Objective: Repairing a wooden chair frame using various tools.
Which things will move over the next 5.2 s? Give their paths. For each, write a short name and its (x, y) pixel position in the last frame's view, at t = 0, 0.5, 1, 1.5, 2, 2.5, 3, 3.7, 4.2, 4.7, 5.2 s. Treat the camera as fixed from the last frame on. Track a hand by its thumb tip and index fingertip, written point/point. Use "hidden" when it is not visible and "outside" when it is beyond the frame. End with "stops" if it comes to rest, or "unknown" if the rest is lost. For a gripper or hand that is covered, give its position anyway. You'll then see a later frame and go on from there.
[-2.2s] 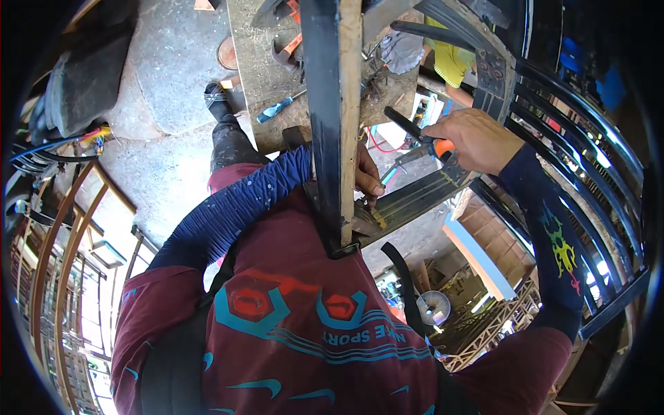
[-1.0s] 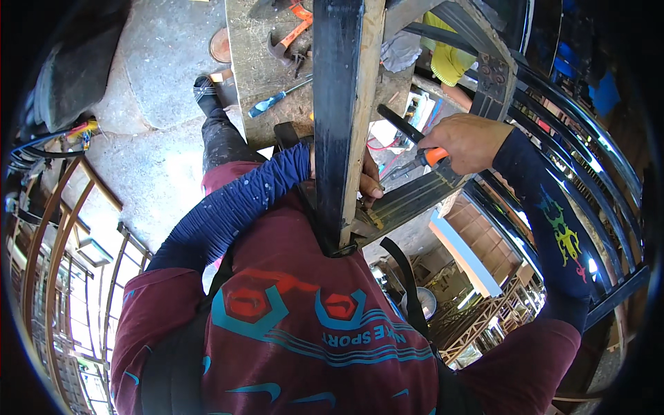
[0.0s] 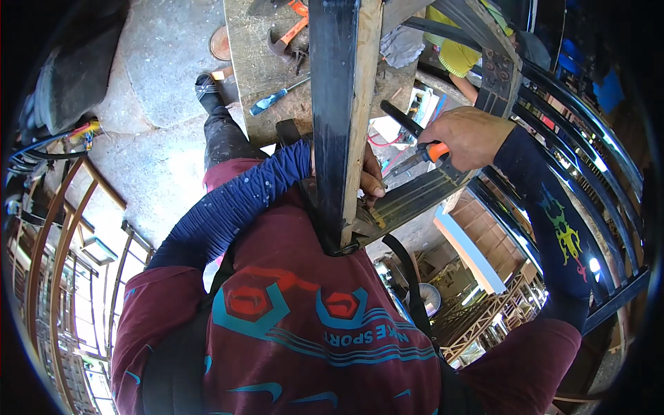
orange and black pliers: (425, 154) (411, 147) (398, 162) (438, 159) (449, 150) (452, 142) (397, 149) (397, 161) (418, 152) (411, 142) (404, 143)
silver bolt: (386, 178) (384, 172) (388, 173) (392, 174) (391, 172) (390, 170) (376, 171) (366, 184) (376, 163) stops
left hand: (381, 196)/(372, 198) (381, 194)/(373, 202) (384, 184)/(377, 199) (382, 187)/(378, 200) (389, 184)/(383, 200) (380, 184)/(374, 199) (370, 175)/(363, 193) (364, 185)/(366, 194) (363, 181)/(361, 193) (366, 184)/(363, 195) (370, 185)/(362, 199)
right hand: (452, 152)/(430, 142) (417, 132)/(415, 123) (426, 160)/(416, 147) (466, 164)/(458, 148) (474, 144)/(466, 138) (456, 160)/(446, 115) (422, 142)/(411, 122) (400, 138)/(404, 130) (447, 150)/(433, 118) (443, 141)/(421, 107) (432, 142)/(411, 106)

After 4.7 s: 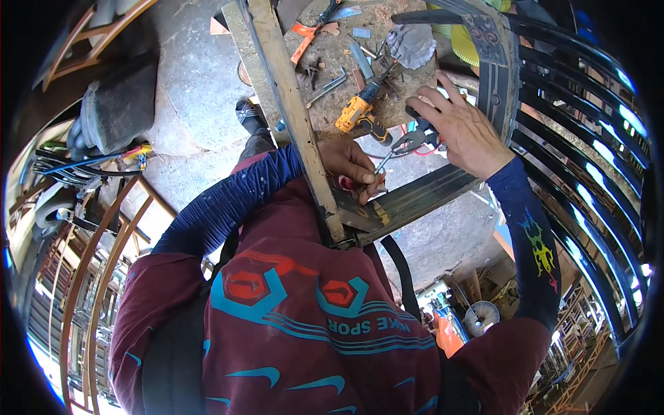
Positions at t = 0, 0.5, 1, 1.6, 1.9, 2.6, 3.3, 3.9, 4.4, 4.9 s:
orange and black pliers: (418, 136) (410, 137) (402, 144) (404, 147) (423, 124) (476, 143) (465, 135) (409, 138) (414, 136) (446, 164)
right hand: (455, 130)/(420, 97) (443, 133)/(407, 97) (430, 134)/(403, 116) (405, 125)/(399, 118) (445, 139)/(419, 111) (472, 162)/(464, 116) (441, 144)/(456, 95) (441, 132)/(412, 113) (447, 123)/(419, 103) (472, 193)/(445, 182)

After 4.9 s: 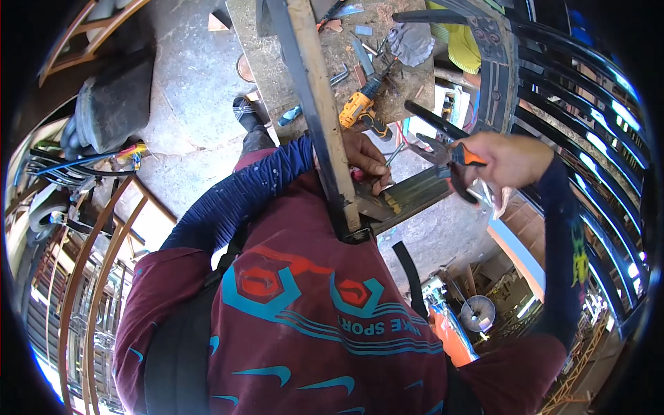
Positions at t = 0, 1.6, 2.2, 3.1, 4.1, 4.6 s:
orange and black pliers: (452, 156) (431, 142) (419, 149) (433, 166) (420, 123) (377, 55)
silver bolt: (394, 155) (396, 160) (389, 157) (397, 153) (394, 150) (303, 109)
left hand: (386, 173)/(384, 186) (388, 175)/(384, 189) (388, 163)/(383, 182) (389, 162)/(386, 182) (388, 161)/(382, 181) (323, 93)/(317, 102)
right hand: (478, 182)/(451, 172) (453, 146)/(435, 121) (445, 155)/(421, 128) (443, 186)/(448, 171) (433, 119)/(418, 91) (383, 62)/(383, 60)

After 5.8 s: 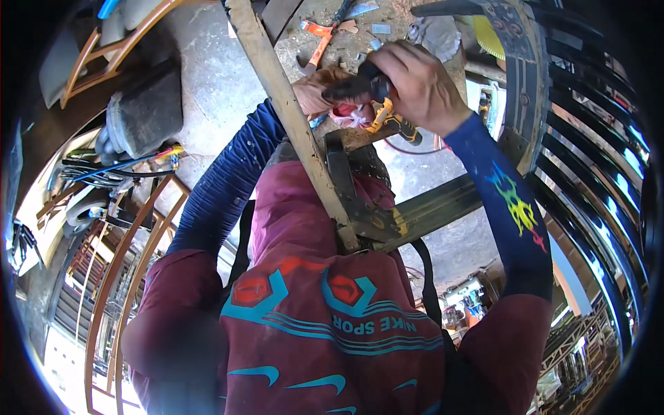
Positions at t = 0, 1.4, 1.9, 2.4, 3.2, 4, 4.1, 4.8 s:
orange and black pliers: (365, 87) (468, 169) (449, 181) (553, 234) (452, 197) (444, 178) (443, 179) (429, 154)
left hand: (365, 101)/(369, 104) (395, 186)/(395, 196) (401, 191)/(400, 201) (401, 191)/(402, 198) (402, 190)/(403, 198) (405, 189)/(403, 197) (403, 187)/(402, 196) (393, 184)/(392, 197)
right hand: (381, 81)/(375, 59) (465, 193)/(463, 152) (473, 212)/(467, 181) (520, 270)/(519, 224) (482, 235)/(469, 171) (464, 220)/(463, 172) (458, 215)/(461, 185) (440, 158)/(427, 141)

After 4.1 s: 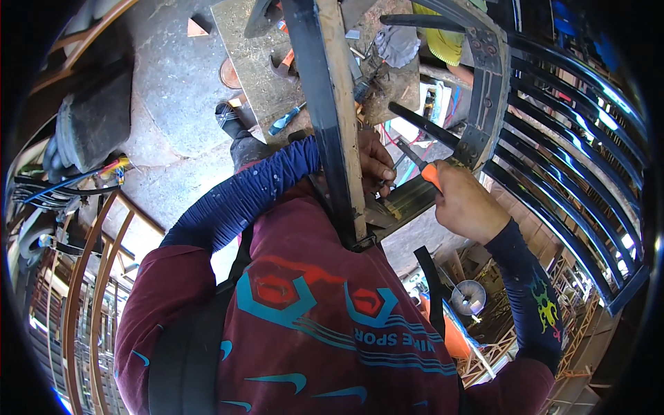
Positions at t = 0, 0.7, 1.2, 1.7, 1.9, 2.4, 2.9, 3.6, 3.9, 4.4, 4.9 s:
orange and black pliers: (425, 169) (405, 149) (417, 171) (407, 167) (410, 169) (410, 167) (416, 159) (422, 147) (429, 154) (421, 163) (408, 143)
L-shaped hex key: (399, 161) (390, 156) (391, 161) (394, 159) (397, 162) (396, 158) (393, 160) (385, 151) (394, 155) (392, 157) (389, 159)
right hand: (442, 198)/(441, 173) (414, 152)/(404, 137) (438, 190)/(425, 150) (408, 194)/(422, 155) (408, 195)/(426, 156) (411, 188)/(423, 168) (429, 171)/(414, 138) (440, 165)/(421, 131) (455, 173)/(437, 138) (426, 184)/(433, 175) (422, 149)/(405, 128)

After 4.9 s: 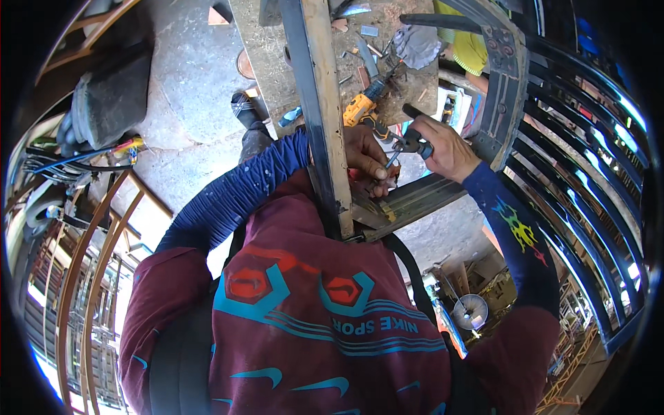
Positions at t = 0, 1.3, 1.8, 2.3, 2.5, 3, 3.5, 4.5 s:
orange and black pliers: (415, 144) (429, 116) (428, 126) (417, 126) (418, 124) (449, 131) (447, 136) (430, 132)
left hand: (384, 177)/(388, 185) (392, 177)/(388, 191) (391, 178)/(388, 190) (386, 175)/(383, 186) (384, 180)/(383, 189) (391, 181)/(393, 190) (393, 178)/(404, 183) (391, 182)/(392, 193)
right hand: (429, 151)/(412, 128) (472, 98)/(438, 85) (450, 109)/(432, 98) (427, 101)/(417, 89) (432, 103)/(419, 88) (485, 134)/(471, 126) (471, 114)/(458, 119) (442, 116)/(436, 103)

